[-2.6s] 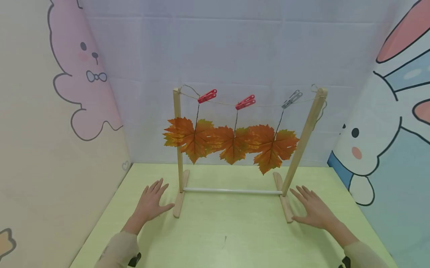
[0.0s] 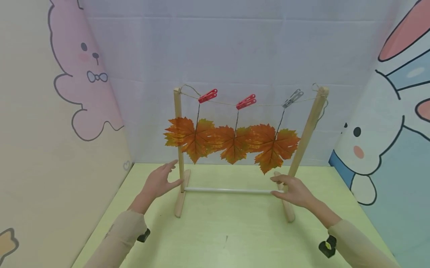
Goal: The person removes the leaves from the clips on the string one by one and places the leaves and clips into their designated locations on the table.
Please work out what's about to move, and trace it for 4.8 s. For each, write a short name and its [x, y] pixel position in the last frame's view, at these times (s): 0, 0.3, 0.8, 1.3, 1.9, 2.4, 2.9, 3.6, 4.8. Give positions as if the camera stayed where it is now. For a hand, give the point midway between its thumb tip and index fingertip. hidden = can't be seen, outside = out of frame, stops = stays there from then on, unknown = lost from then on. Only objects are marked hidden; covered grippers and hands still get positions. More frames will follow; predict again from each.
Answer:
left hand: [179, 171] [178, 169] [177, 163] [180, 153] [185, 140] [188, 127] [195, 115] stops
right hand: [270, 187] [268, 185] [265, 177] [262, 167] [259, 157] [256, 155] [254, 155] [253, 153] [236, 123]

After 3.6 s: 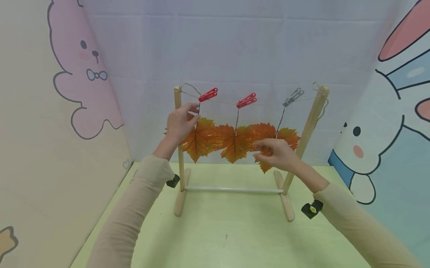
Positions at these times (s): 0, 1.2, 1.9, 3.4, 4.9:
red clothespin: [208, 95] [208, 95] [208, 95] [207, 95] [216, 89]
left hand: [198, 111] [198, 112] [199, 113] [200, 113] [191, 116]
right hand: [253, 152] [237, 122] [227, 100] [211, 90] [221, 87]

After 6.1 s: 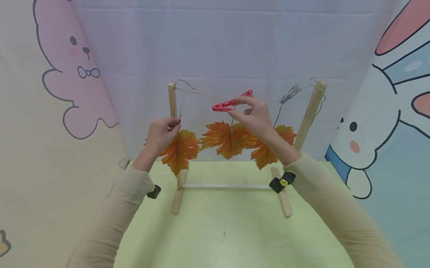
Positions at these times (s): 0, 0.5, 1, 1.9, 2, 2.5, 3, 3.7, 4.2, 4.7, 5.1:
orange maple leaf: [177, 150] [175, 158] [173, 168] [170, 186] [169, 187] [167, 199] [166, 205] [166, 211] [167, 214] [170, 217] [170, 219]
red clothespin: [223, 106] [234, 121] [247, 139] [261, 164] [263, 166] [265, 174] [264, 182] [267, 192] [266, 196] stops
left hand: [179, 124] [177, 133] [177, 142] [175, 159] [174, 160] [172, 170] [174, 175] [175, 183] [178, 187] [182, 191] [184, 194]
right hand: [229, 106] [239, 122] [250, 140] [264, 165] [265, 167] [268, 174] [267, 183] [270, 191] [269, 195] stops

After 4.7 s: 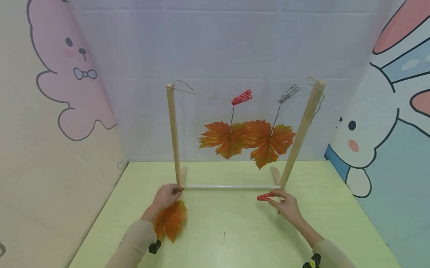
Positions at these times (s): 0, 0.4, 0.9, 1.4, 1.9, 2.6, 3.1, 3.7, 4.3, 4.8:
red clothespin: [265, 197] [266, 199] [268, 202] [269, 206] stops
left hand: [181, 192] [183, 195] [185, 199] [185, 203] [184, 204] [183, 199] [183, 186] [190, 170] [193, 155] [197, 137]
right hand: [268, 197] [269, 198] [271, 201] [273, 207] [275, 210] [275, 208] [273, 197] [271, 181] [268, 161] [270, 142]

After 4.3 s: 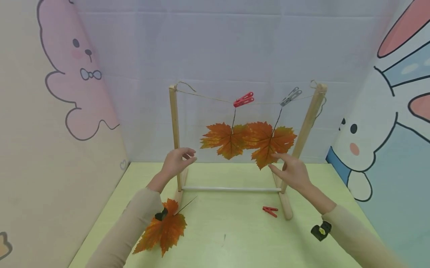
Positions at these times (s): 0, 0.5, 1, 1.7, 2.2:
left hand: [195, 156] [199, 138] [209, 121] [229, 114] [236, 117]
right hand: [270, 162] [271, 143] [271, 134] [269, 129] [268, 111]

